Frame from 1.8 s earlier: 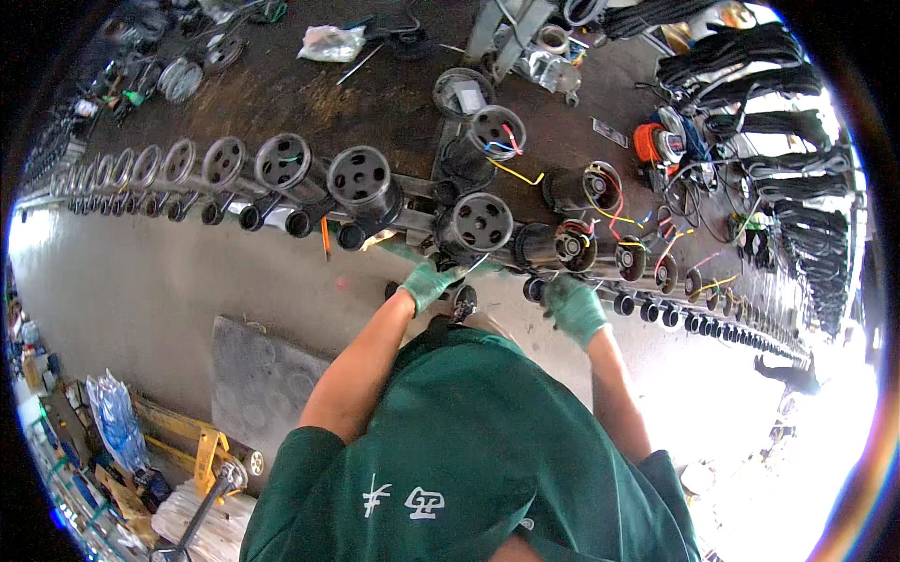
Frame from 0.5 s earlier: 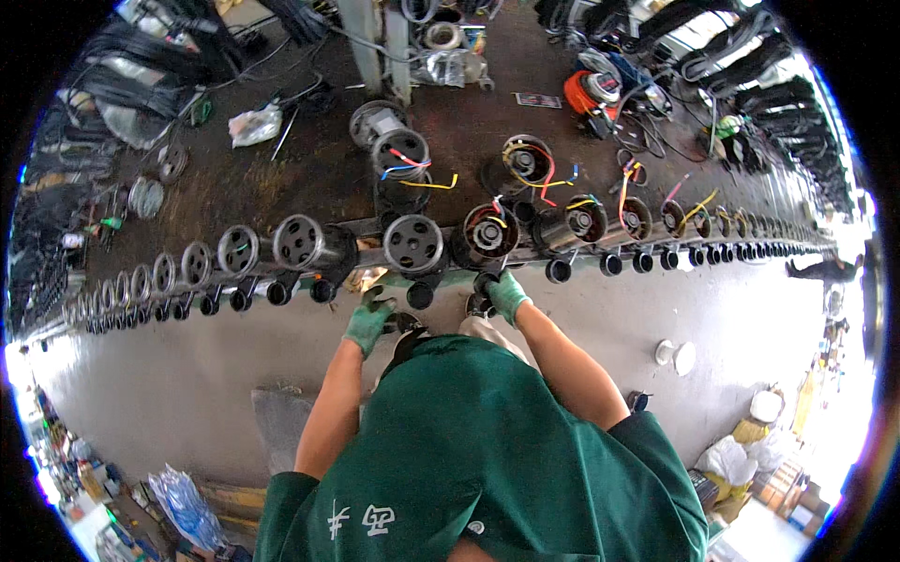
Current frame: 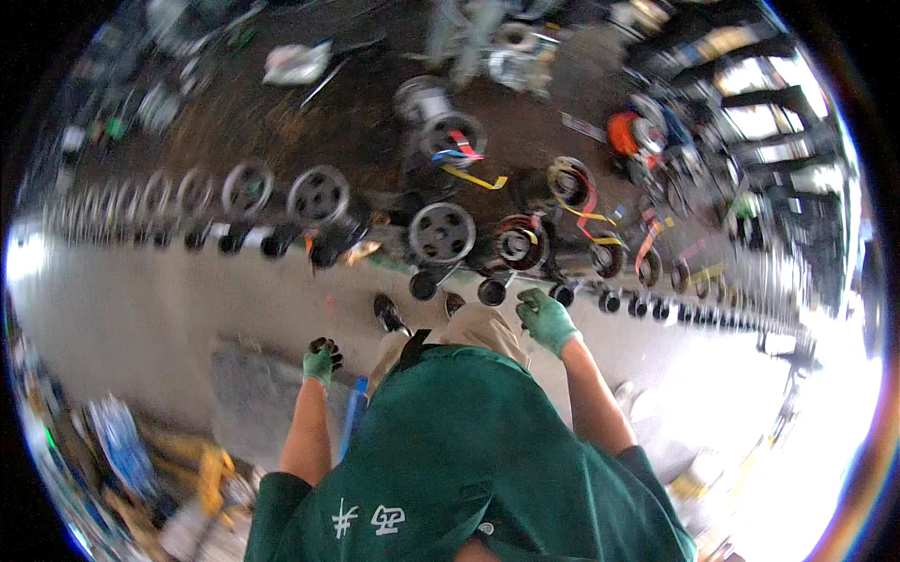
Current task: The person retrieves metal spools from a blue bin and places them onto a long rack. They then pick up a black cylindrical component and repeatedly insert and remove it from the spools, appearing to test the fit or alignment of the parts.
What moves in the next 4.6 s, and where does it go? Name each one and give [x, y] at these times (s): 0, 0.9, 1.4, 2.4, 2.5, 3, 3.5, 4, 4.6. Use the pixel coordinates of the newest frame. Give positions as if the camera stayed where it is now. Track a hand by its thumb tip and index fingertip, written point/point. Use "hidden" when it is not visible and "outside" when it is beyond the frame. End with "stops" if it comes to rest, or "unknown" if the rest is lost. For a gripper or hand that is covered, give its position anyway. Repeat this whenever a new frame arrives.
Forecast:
round metal cover with holes: hidden [380, 446] [380, 446] [390, 428] [389, 428] [385, 429] [375, 439] [393, 416] [490, 344]
round metal cover with holes: hidden [376, 444] [376, 444] [388, 423] [386, 422] [384, 424] [374, 432] [395, 409] [512, 345]
round metal cover with holes: hidden [352, 435] [352, 435] [352, 435] [352, 435] [352, 435] [358, 438] [356, 456] [358, 491]
round metal cover with holes: hidden [369, 441] [369, 441] [369, 441] [369, 441] [375, 440] [380, 439] [386, 453] [386, 482]
left hand: [331, 340]/[328, 337] [421, 529]/[411, 533] [424, 539]/[406, 535] [409, 516]/[405, 511] [393, 478]/[381, 471] [372, 435]/[371, 435] [372, 438]/[373, 437] [381, 455]/[372, 453] [375, 489]/[363, 486]
right hand: [517, 309]/[520, 298] [433, 392]/[425, 388] [394, 438]/[383, 440] [389, 419]/[388, 413] [388, 417]/[386, 412] [390, 418]/[388, 413] [381, 429]/[378, 425] [402, 406]/[395, 403] [520, 307]/[499, 273]

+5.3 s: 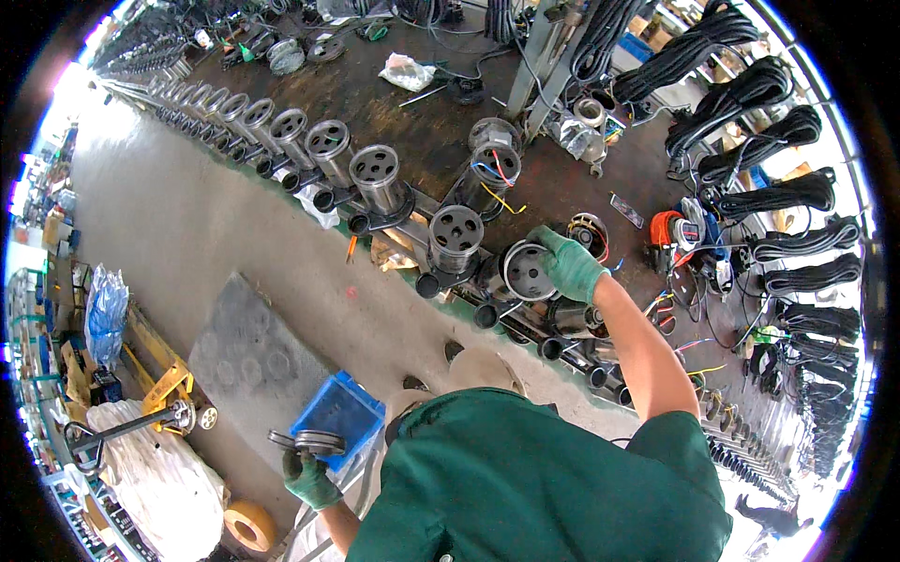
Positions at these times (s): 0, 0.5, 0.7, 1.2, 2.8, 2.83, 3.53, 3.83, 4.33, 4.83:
round metal cover with holes: [533, 270] [534, 257] [533, 256] [593, 204] [589, 230] stops
round metal cover with holes: [287, 440] [263, 418] [266, 422] [265, 430] [588, 374] [609, 361] [651, 339] stops
round metal cover with holes: [321, 443] [297, 422] [301, 425] [299, 433] [444, 362] [450, 362] [605, 317] [596, 307] [593, 303] [597, 310]
left hand: [304, 449]/[294, 443] [283, 427]/[272, 419] [284, 430]/[275, 420] [285, 437]/[274, 428] [448, 374]/[441, 359] [456, 376]/[448, 360] [588, 307]/[583, 300] [561, 297]/[567, 294] [570, 324]/[570, 323] [517, 323]/[523, 295]
right hand: [544, 257]/[529, 238] [536, 253]/[518, 236] [540, 241]/[523, 225] [602, 201]/[596, 178] [576, 409]/[590, 390] [593, 398]/[606, 381] [597, 356]/[618, 300] [595, 334]/[591, 281] [602, 329]/[597, 313] [590, 345]/[592, 323]

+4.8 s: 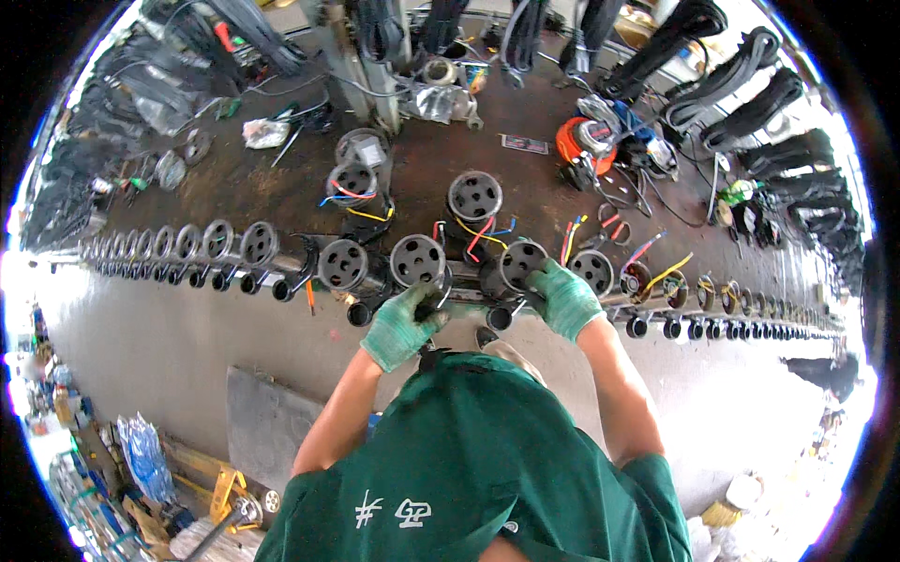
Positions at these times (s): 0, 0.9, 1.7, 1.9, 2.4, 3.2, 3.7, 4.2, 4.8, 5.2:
blue plastic bin: [373, 449] [373, 449] [373, 449] [373, 449] [373, 449] [373, 449] [373, 449] [419, 480] [425, 458] [529, 445]
metal platform cart: [274, 429] [274, 429] [274, 429] [274, 429] [274, 429] [362, 503] [378, 512] [364, 478] stops
left hand: [443, 318]/[438, 288] [386, 374]/[386, 365] [644, 394]/[645, 391] [649, 418]/[648, 418] [625, 461]/[623, 460] [633, 476]/[631, 471] [633, 460]/[633, 455] [612, 446]/[611, 443] [579, 434]/[582, 427] [583, 417]/[584, 409]
right hand: [534, 301]/[526, 278] [588, 383]/[588, 373] [510, 524]/[507, 520] [453, 514]/[449, 510] [386, 518]/[369, 524] outside/[438, 560] outside [413, 504]/[403, 499] [427, 450]/[426, 446] [507, 431]/[506, 426]

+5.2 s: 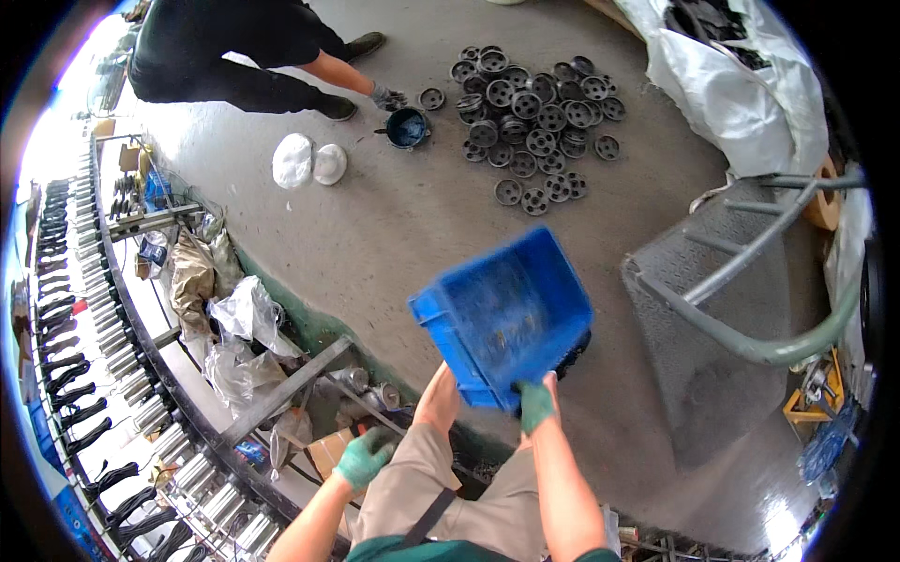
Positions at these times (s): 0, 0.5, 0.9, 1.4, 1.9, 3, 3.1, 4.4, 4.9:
blue plastic bin: [503, 316] [416, 211] [409, 201] stops
left hand: [390, 447]/[386, 434] [372, 450]/[372, 443] [359, 417]/[362, 406] [525, 360]/[516, 361] [721, 408]/[720, 405] [739, 493]/[742, 486] [738, 501]/[741, 494] outside outside
right hand: [517, 381]/[515, 373] [470, 240]/[480, 233] [526, 366]/[534, 356] [577, 486]/[584, 480] [571, 556]/[570, 550] outside outside outside outside

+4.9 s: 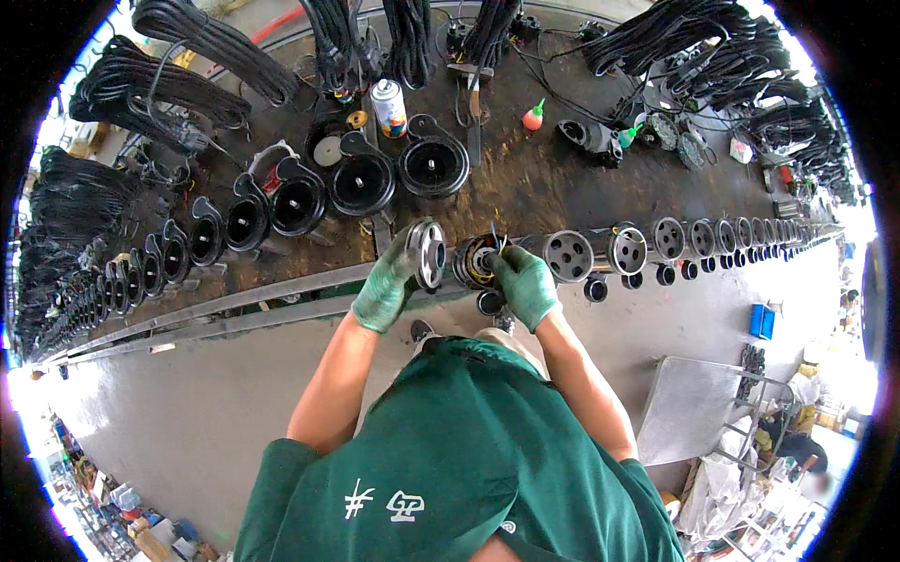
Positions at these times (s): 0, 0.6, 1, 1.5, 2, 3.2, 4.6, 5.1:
round metal cover with holes: [427, 256] [469, 260] [475, 265] [497, 270] [505, 266] hidden [554, 267] [554, 267]
round metal cover with holes: [568, 256] [568, 256] [568, 256] [568, 256] [568, 256] [574, 244] [546, 227] [547, 229]
left hand: [410, 249]/[427, 223] [453, 248]/[464, 235] [468, 256]/[470, 242] [486, 305]/[497, 220] [470, 267]/[527, 264] [565, 268]/[580, 201] [542, 208]/[535, 187] [547, 210]/[542, 194]
right hand: [492, 256]/[492, 257] [484, 274]/[480, 261] [490, 272]/[481, 261] [496, 280]/[495, 245] [556, 295]/[555, 267] [580, 292]/[578, 273] [531, 284]/[533, 272] [544, 275]/[545, 266]

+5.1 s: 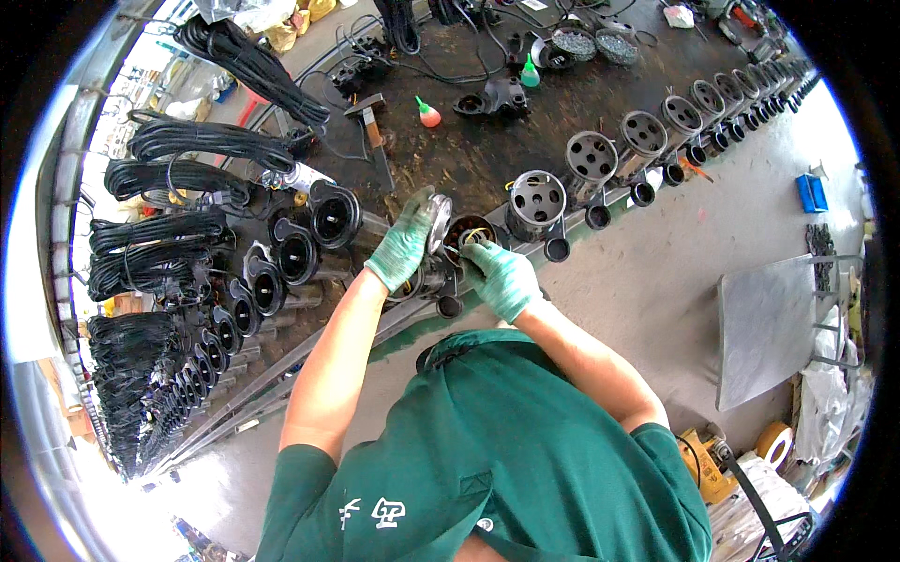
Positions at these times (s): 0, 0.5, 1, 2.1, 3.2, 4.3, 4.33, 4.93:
round metal cover with holes: [437, 225] [463, 232] [468, 237] [461, 237] [477, 239] stops
round metal cover with holes: [537, 197] [537, 197] [537, 197] [537, 197] [537, 197] [529, 180] [519, 166] [453, 197]
left hand: [429, 207]/[435, 191] [481, 263]/[450, 193] [484, 271]/[461, 196] [482, 269]/[449, 194] [499, 258]/[472, 208] [535, 216]/[536, 140] [536, 204]/[517, 125] [478, 220]/[421, 158]
right hand: [467, 265]/[467, 255] [470, 272]/[466, 258] [499, 244]/[495, 226] [502, 246]/[495, 234] [540, 268]/[533, 248] [585, 239]/[576, 225] [586, 237]/[578, 222] [545, 193]/[520, 196]

